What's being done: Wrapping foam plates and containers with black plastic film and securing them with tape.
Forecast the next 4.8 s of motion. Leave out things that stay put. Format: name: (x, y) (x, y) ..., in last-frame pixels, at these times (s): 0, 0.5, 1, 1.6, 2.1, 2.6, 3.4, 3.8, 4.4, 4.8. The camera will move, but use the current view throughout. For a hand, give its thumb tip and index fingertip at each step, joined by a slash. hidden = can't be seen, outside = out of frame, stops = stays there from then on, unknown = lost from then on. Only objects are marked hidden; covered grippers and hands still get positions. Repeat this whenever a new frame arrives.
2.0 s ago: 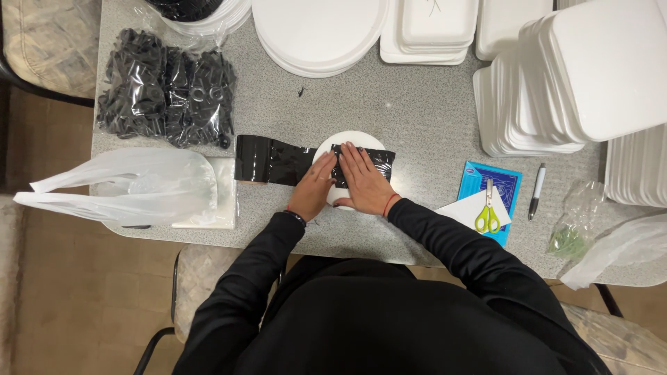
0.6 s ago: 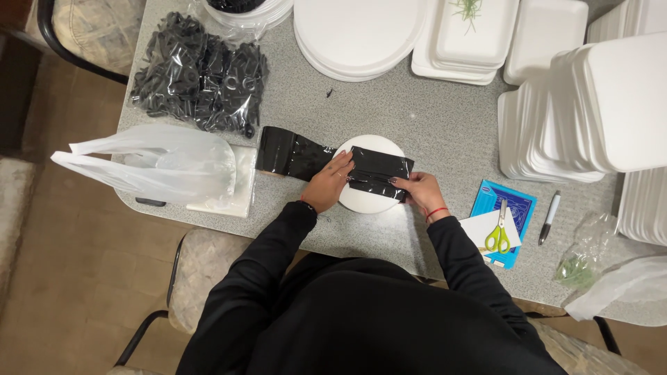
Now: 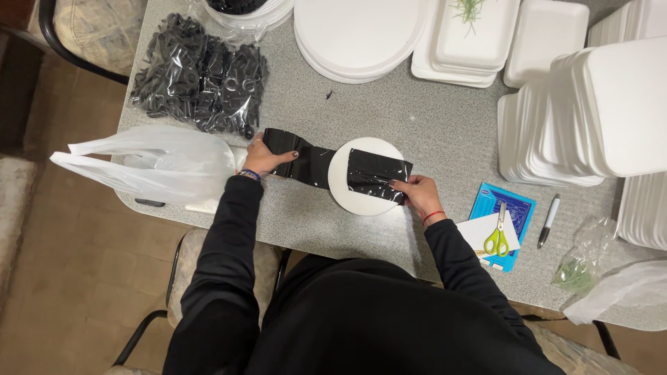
roll of black plastic film: (279, 153) (285, 152) (331, 161) (346, 165) (367, 167) (380, 170) (383, 172) (385, 171) (424, 178) (431, 185)
left hand: (295, 156)/(262, 134) (291, 149)/(288, 151) (334, 158)/(334, 157) (354, 163)/(351, 161) (381, 171)/(345, 154) (359, 178)/(353, 150) (377, 216)/(358, 160) (377, 216)/(360, 161) (378, 215)/(374, 166) (381, 210)/(375, 167)
right hand: (393, 182)/(400, 183) (391, 182)/(399, 183) (389, 182)/(397, 183) (388, 182)/(397, 183) (389, 182)/(397, 182) (393, 185)/(407, 178) (396, 212)/(409, 147) (381, 203)/(392, 149) (419, 209)/(411, 169) (432, 213)/(419, 175)

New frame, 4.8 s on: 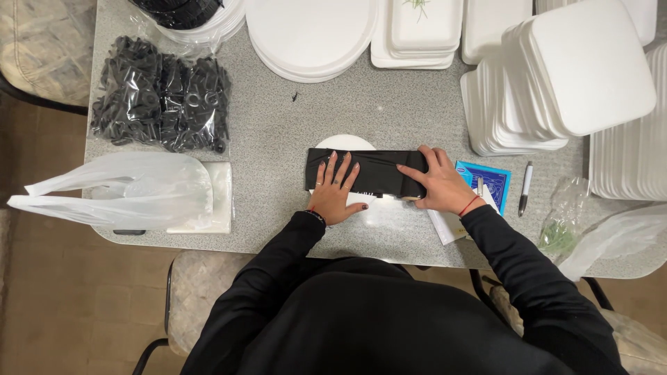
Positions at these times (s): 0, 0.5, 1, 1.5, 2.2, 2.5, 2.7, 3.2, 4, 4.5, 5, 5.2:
small stack of round white foam plates with black film: (344, 173) (344, 173) (346, 174) (346, 176) (377, 186) (391, 198) (397, 197) (400, 182) (403, 167) (393, 134) (377, 102) (369, 94)
roll of black plastic film: (413, 175) (413, 172) (420, 171) (424, 171) (472, 123) (454, 125) (431, 137) hidden hidden (401, 208) stops
left hand: (367, 207)/(356, 165) (354, 163)/(362, 147) (348, 166)/(368, 134) (346, 167)/(356, 139) (366, 184)/(372, 145) (371, 198)/(377, 154) (376, 197)/(379, 153) (378, 182)/(389, 109) (376, 166)/(381, 94) (365, 135)/(361, 65) (353, 106)/(343, 42) (347, 99)/(334, 37)
right hand: (417, 202)/(399, 167) (419, 201)/(400, 164) (422, 202)/(403, 163) (420, 192)/(443, 153) (476, 128)/(492, 102) (460, 132)/(473, 107) (445, 144)/(452, 118) (419, 163)/(415, 145) (412, 159)/(411, 133) (403, 181)/(402, 158) (405, 194)/(397, 178) (406, 195)/(398, 176)

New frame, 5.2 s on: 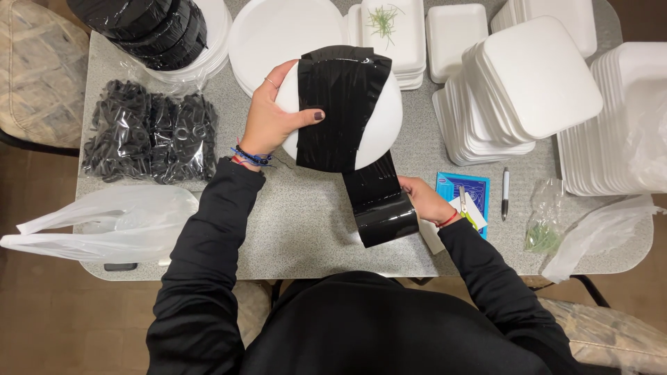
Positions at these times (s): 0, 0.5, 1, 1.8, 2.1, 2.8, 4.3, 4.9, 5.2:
small stack of round white foam plates with black film: (339, 109) (341, 110) (355, 121) (366, 168) (365, 164) (368, 181) (386, 155) (380, 141) (378, 132)
roll of black plastic film: (387, 222) (383, 223) (380, 219) (368, 212) (364, 207) hidden (373, 214) (372, 218) (375, 220)
left hand: (321, 116)/(305, 64) (327, 120)/(306, 66) (342, 139)/(327, 90) (313, 158)/(338, 161) (317, 169)/(299, 132) (326, 188)/(333, 181) (337, 181)/(340, 161) (333, 172)/(331, 155) (334, 165)/(330, 145)
right hand: (388, 203)/(379, 187) (386, 203)/(378, 191) (383, 201)/(375, 184) (383, 197)/(385, 190) (389, 195)/(377, 182) (390, 198)/(389, 164) (385, 188)/(390, 161) (384, 189)/(382, 165) (378, 198)/(382, 161)

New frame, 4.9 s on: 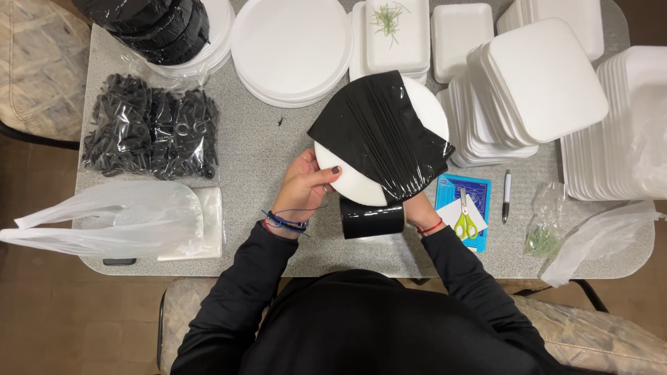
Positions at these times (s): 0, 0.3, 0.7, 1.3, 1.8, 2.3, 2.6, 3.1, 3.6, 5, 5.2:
small stack of round white foam plates with black film: (381, 139) (379, 130) (378, 125) (367, 118) (369, 121) (364, 125) (365, 132) (367, 142) (375, 145) (372, 141) (370, 141)
roll of black plastic film: (372, 217) (375, 218) (376, 219) (372, 225) (374, 225) (374, 224) (376, 215) (379, 210) (382, 212) (384, 212) (390, 214)
left hand: (334, 169)/(332, 152) (335, 162)/(331, 142) (337, 158)/(328, 133) (331, 154)/(317, 132) (335, 156)/(320, 131) (333, 163)/(315, 137) (339, 171)/(316, 135) (333, 186)/(310, 125) (351, 161)/(362, 117) (343, 155)/(355, 124) (343, 156)/(351, 127)
right hand: (385, 187)/(383, 164) (379, 197)/(383, 159) (380, 203)/(377, 176) (376, 210)/(373, 195) (375, 210)/(370, 189) (375, 210)/(370, 190) (379, 201)/(381, 165) (386, 199)/(383, 191) (387, 196)/(387, 166) (397, 206)/(387, 183) (393, 200)/(385, 176)

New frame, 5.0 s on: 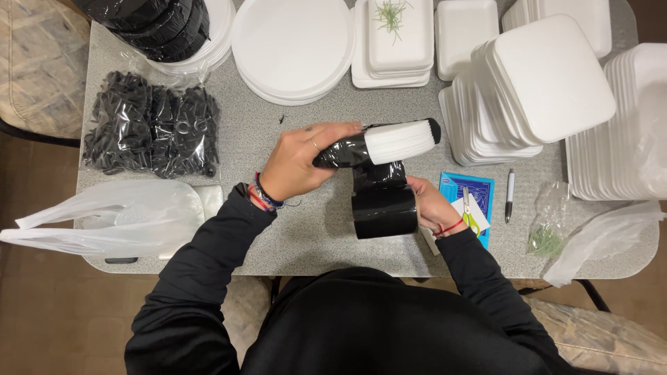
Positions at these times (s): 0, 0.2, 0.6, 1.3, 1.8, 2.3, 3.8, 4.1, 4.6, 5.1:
small stack of round white foam plates with black film: (375, 144) (372, 144) (373, 150) (366, 152) (369, 164) (371, 169) (378, 141) (379, 128) (368, 114) (368, 111)
roll of black plastic film: (386, 214) (392, 216) (388, 219) (395, 222) (395, 229) (377, 223) (381, 218) (380, 215) (384, 223) (385, 228)
left hand: (345, 157)/(357, 127) (345, 158)/(353, 130) (331, 161)/(360, 139) (329, 160)/(357, 148) (340, 170)/(363, 157) (316, 179)/(348, 154) (333, 180)/(336, 165) (334, 173)/(336, 155) (332, 162)/(330, 141) (338, 162)/(329, 135)
right hand: (399, 208)/(389, 184) (395, 202)/(387, 177) (399, 203)/(388, 176) (398, 208)/(387, 183) (398, 213)/(384, 191) (385, 220)/(376, 182) (393, 207)/(395, 171) (392, 203)/(391, 176) (390, 209)/(382, 185) (388, 213)/(381, 185)

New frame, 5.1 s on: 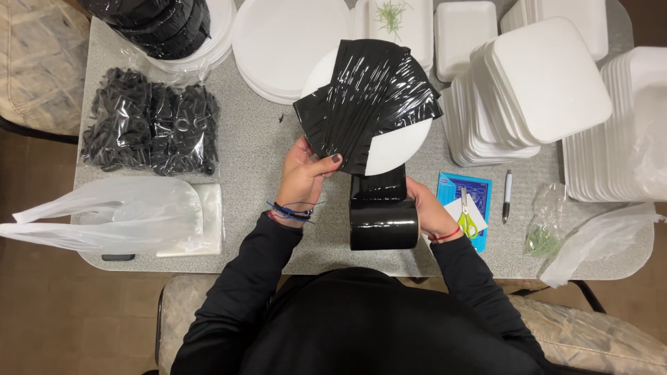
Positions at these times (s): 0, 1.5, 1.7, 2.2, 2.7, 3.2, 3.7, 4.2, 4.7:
small stack of round white foam plates with black film: (367, 107) (384, 153) (380, 154) (374, 150) (368, 155) (368, 158) (376, 174) (381, 184) (381, 190)
roll of black plastic film: (385, 225) (378, 216) (378, 210) (377, 209) (370, 216) (383, 222) (404, 180) (415, 143) (424, 114)
left hand: (337, 159)/(328, 132) (340, 190)/(334, 144) (338, 192)/(336, 144) (335, 189)/(338, 159) (335, 183)/(337, 162) (336, 179)/(334, 152) (345, 182)/(346, 158) (345, 189)/(349, 165) (343, 194)/(350, 169)
right hand: (387, 209)/(380, 182) (387, 205)/(375, 194) (386, 199)/(377, 194) (391, 201)/(386, 197) (391, 201)/(401, 194) (390, 215)/(393, 194) (412, 178)/(417, 155) (425, 141)/(437, 121) (432, 113)/(443, 100)

